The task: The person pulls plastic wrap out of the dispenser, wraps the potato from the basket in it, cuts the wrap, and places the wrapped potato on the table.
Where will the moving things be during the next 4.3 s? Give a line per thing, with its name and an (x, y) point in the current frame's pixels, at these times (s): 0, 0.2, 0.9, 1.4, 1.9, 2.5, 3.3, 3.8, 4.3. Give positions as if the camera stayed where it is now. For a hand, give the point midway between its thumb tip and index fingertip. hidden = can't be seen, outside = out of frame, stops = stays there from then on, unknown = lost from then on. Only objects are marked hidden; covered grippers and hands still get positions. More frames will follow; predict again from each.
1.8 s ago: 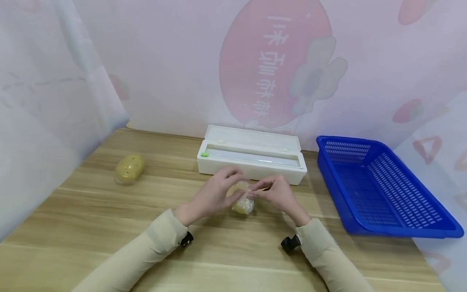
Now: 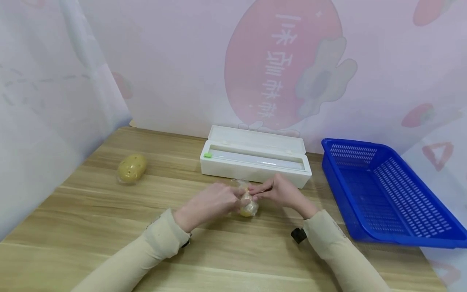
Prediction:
left hand: (233, 206) (235, 206) (230, 192) (230, 191) (231, 203) (230, 217) (236, 209) stops
right hand: (242, 195) (241, 196) (238, 197) (237, 197) (242, 198) (243, 198) (245, 193) (236, 205) (238, 199)

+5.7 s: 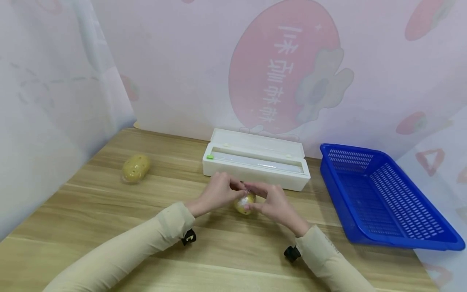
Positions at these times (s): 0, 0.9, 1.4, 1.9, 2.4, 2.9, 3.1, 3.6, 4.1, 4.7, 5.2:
left hand: (238, 192) (235, 187) (232, 193) (234, 196) (235, 199) (240, 194) (239, 190) (239, 194) (239, 202) (237, 206) (235, 206)
right hand: (235, 195) (236, 197) (236, 198) (235, 195) (236, 193) (240, 198) (239, 196) (240, 193) (239, 192) (237, 204) (234, 205)

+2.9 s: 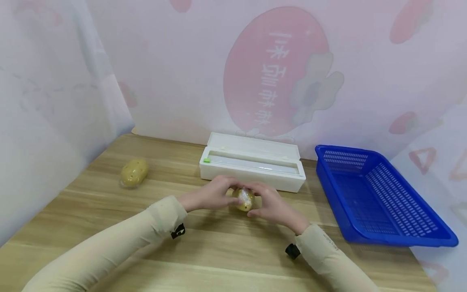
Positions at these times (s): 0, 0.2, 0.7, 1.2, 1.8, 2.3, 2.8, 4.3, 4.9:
plastic-wrapped yellow potato: (244, 199) (243, 198) (240, 206) (240, 208) (241, 206) stops
left hand: (236, 195) (235, 192) (235, 195) (235, 204) (234, 207) (232, 207) (231, 207) (233, 207) (236, 204)
right hand: (236, 199) (235, 198) (236, 194) (236, 193) (234, 205) (231, 207) (232, 208) (231, 206) (233, 204)

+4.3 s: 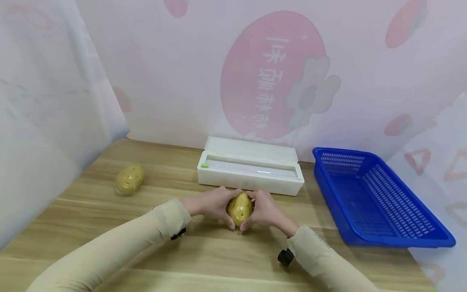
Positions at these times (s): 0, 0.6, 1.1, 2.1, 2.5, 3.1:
plastic-wrapped yellow potato: (240, 209) (240, 209) (234, 207) (173, 183) (166, 182) (166, 184)
left hand: (232, 213) (235, 210) (228, 207) (170, 183) (161, 180) (169, 165)
right hand: (231, 211) (232, 210) (239, 202) (250, 202) (250, 202) (259, 192)

